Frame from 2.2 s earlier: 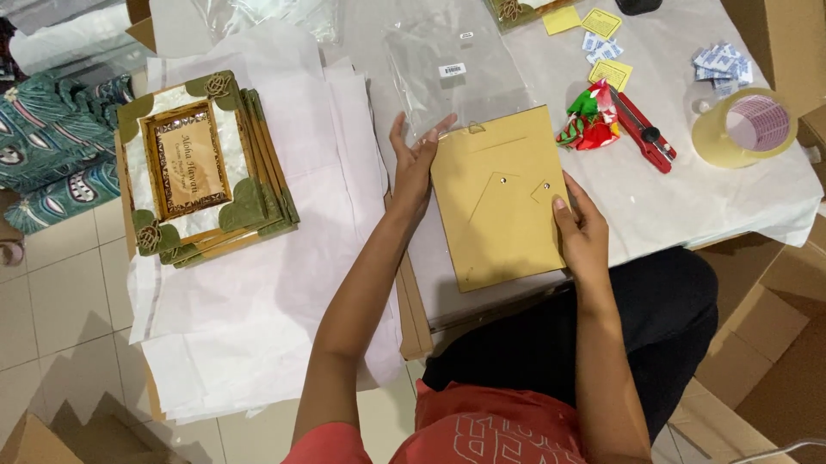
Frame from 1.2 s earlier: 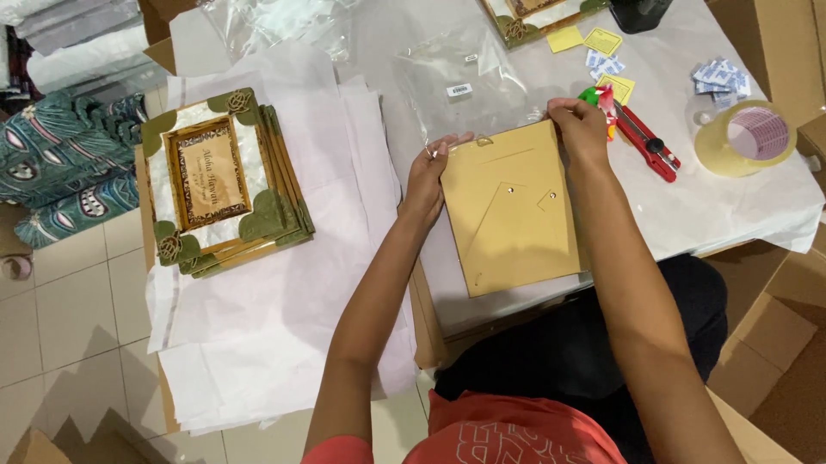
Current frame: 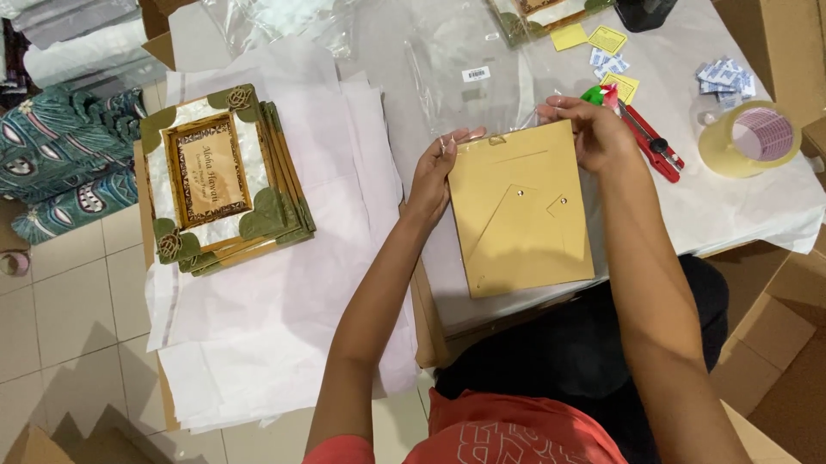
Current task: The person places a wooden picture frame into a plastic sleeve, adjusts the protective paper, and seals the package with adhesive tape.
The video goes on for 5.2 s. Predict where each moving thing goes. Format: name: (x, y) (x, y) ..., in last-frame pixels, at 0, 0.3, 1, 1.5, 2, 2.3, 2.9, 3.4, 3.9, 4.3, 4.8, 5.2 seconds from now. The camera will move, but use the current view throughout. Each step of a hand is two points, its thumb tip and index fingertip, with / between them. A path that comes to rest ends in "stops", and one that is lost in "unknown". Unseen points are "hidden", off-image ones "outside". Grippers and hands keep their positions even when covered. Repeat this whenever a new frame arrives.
wooden picture frame with green corners: (520, 208) (521, 208) (525, 203) (540, 186) (550, 196) (553, 198) (557, 203) (555, 197) stops
clear plastic sleeve with barcode label: (475, 72) (481, 74) (497, 80) (523, 82) (551, 136) (564, 131) (577, 152) (569, 151) stops
left hand: (453, 140)/(465, 129) (452, 140)/(463, 130) (457, 135)/(469, 118) (470, 163)/(487, 132) (477, 184)/(495, 150) (486, 183)/(506, 150) (493, 179)/(505, 163) (493, 178)/(500, 157) (493, 180)/(498, 156) (487, 178)/(488, 159) stops
right hand: (561, 111)/(550, 101) (569, 121)/(556, 108) (582, 129)/(586, 103) (624, 136)/(637, 93) (663, 152)/(642, 121) (683, 116)/(669, 114) (683, 160)/(680, 145) (671, 159)/(674, 138) (659, 146)/(667, 142) (600, 160)/(649, 137) (596, 161)/(653, 137) (606, 189)/(600, 174)

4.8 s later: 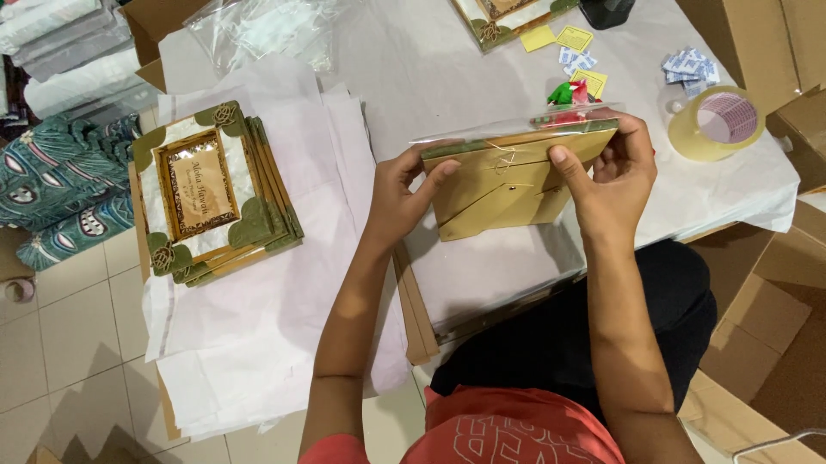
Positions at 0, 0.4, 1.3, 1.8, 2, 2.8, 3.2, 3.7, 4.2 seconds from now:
clear plastic sleeve with barcode label: (518, 134) (518, 132) (521, 137) (520, 135) (522, 135) (523, 140) (525, 141) (527, 132) (526, 94)
left hand: (448, 168)/(448, 151) (451, 170)/(449, 148) (454, 172)/(452, 148) (454, 171)/(453, 152) (453, 169)/(459, 150) (456, 171)/(462, 149) (455, 170)/(460, 156) (457, 174)/(440, 187) (447, 185)/(445, 182)
right hand: (549, 144)/(599, 119) (557, 169)/(553, 156) (534, 168)/(549, 167) (519, 170)/(535, 172) (629, 155)/(647, 155) (600, 133)/(622, 119) (598, 132)/(613, 120) (597, 145)/(612, 136) (590, 148)/(604, 144)

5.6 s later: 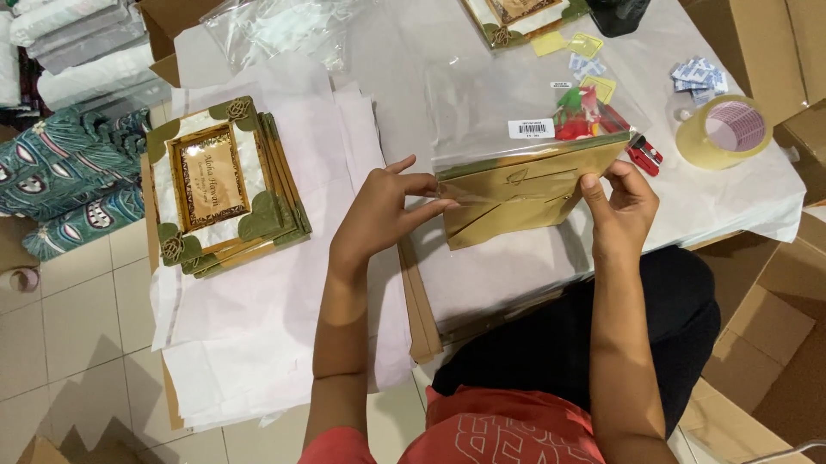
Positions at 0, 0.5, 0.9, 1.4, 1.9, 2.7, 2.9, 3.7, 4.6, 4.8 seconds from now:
wooden picture frame with green corners: (523, 189) (522, 189) (521, 190) (519, 192) (520, 189) (512, 179) (512, 177) (512, 155) (510, 151) (507, 149)
left hand: (455, 207)/(445, 196) (454, 211)/(438, 206) (461, 225)/(448, 201) (451, 206)/(446, 198) (453, 209)/(439, 203) (451, 196)/(435, 189) (449, 182)/(435, 187) (443, 166)/(441, 165) (443, 171)/(436, 174) (442, 155)/(432, 127)
right hand: (579, 170)/(592, 163) (572, 176)/(586, 167) (593, 156)/(600, 141) (585, 161)/(593, 150) (578, 165)/(583, 158) (595, 151)/(600, 129) (586, 140)/(594, 126) (577, 138)/(584, 131) (566, 147)/(576, 142) (589, 127)/(601, 105)

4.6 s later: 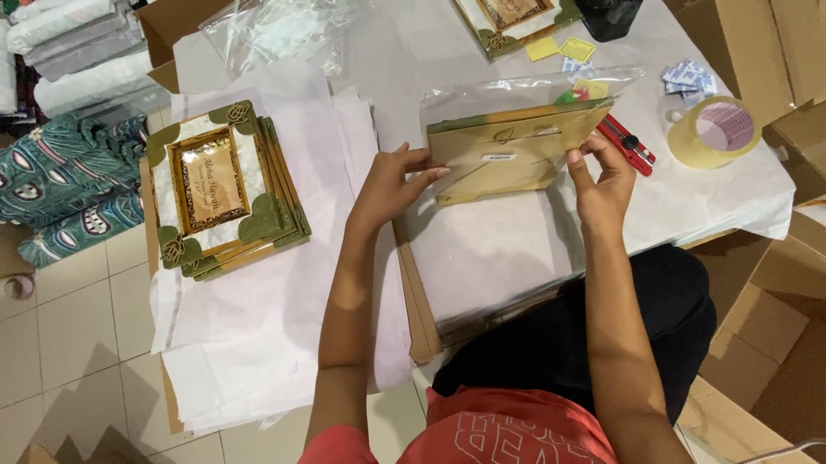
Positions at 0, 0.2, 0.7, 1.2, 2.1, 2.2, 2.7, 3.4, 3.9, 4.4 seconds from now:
wooden picture frame with green corners: (510, 152) (507, 150) (507, 148) (504, 136) (477, 143) (475, 145) (475, 145) (476, 145) (484, 141) (483, 139)
clear plastic sleeve with barcode label: (516, 134) (515, 131) (513, 132) (507, 121) (475, 133) (474, 135) (473, 137) (474, 135) (482, 131) (481, 130)
left hand: (444, 173)/(437, 176) (444, 156)/(433, 129) (439, 151)/(434, 132) (440, 160)/(436, 151) (431, 155)/(436, 166) (431, 154)/(436, 166) (431, 153)/(437, 168) (433, 150)/(442, 162) (451, 159)/(448, 155) (446, 161)/(446, 157)
right hand: (564, 148)/(573, 143) (587, 128)/(598, 106) (584, 120)/(583, 112) (539, 163)/(543, 151) (523, 168)/(537, 149) (513, 172)/(536, 149) (493, 198)/(491, 188) (434, 213)/(440, 184) (469, 209)/(474, 173) (465, 205)/(471, 178)

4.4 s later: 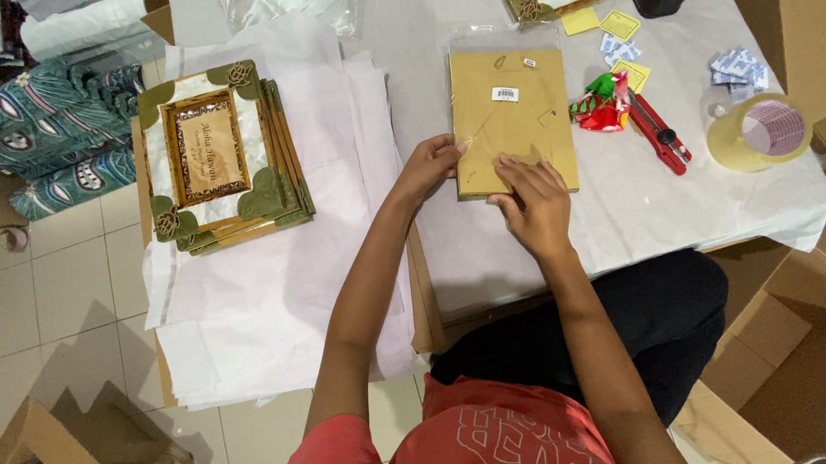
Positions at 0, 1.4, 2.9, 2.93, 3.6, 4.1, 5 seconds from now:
wooden picture frame with green corners: (512, 122) (556, 122) (518, 143) (517, 144) (511, 135) (510, 130) (510, 127)
clear plastic sleeve with barcode label: (511, 112) (561, 108) (518, 139) (518, 139) (511, 133) stops
left hand: (469, 144)/(467, 138) (468, 139)/(470, 123) (478, 189)/(450, 153) (483, 202)/(452, 155) (478, 211)/(451, 160) (474, 205)/(448, 163) (478, 198)/(456, 162)
right hand: (486, 194)/(495, 166) (617, 141)/(621, 126) (543, 212)/(584, 154) (544, 212)/(583, 154) (541, 204)/(576, 153) (538, 200)/(575, 153) (544, 197)/(573, 154)

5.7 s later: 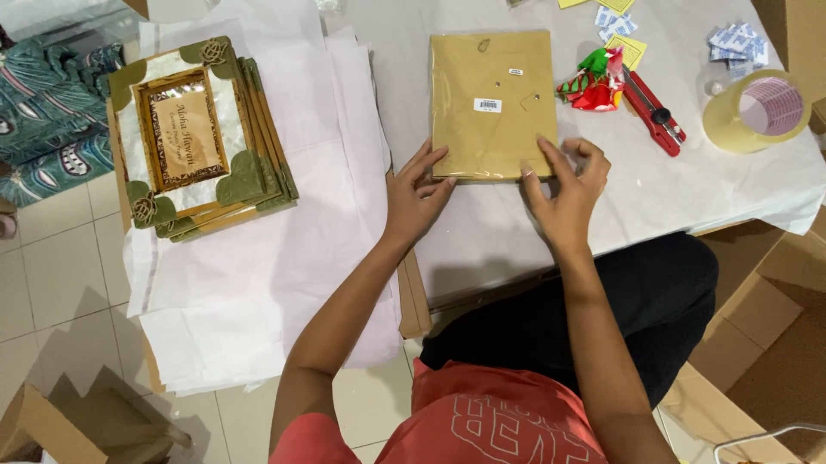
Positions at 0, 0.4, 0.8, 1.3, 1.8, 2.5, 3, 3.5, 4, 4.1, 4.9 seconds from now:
wooden picture frame with green corners: (492, 107) (494, 107) (493, 105) (523, 101) (595, 116) (590, 131) (590, 131) (583, 132) (581, 135) (580, 136) (579, 122)
clear plastic sleeve with barcode label: (492, 107) (494, 107) (493, 107) (523, 102) (595, 117) (589, 132) (589, 132) (583, 132) (581, 135) (580, 136) (578, 123)
left hand: (454, 182)/(446, 150) (457, 186)/(445, 149) (456, 187)/(445, 151) (532, 196)/(537, 149) (619, 209)/(637, 175) (601, 195)/(612, 189) (602, 195)/(616, 185) (593, 211)/(622, 181) (587, 202)/(614, 181) (586, 203)/(612, 182) (588, 205)/(602, 175)
right hand: (525, 170)/(539, 141) (475, 165)/(472, 160) (457, 167)/(458, 164) (546, 181)/(551, 170) (631, 211)/(655, 196) (614, 218)/(653, 199) (598, 205)/(652, 189) (619, 196)/(647, 189) (628, 213)/(647, 189) (627, 211)/(646, 186) (610, 206)/(641, 192)

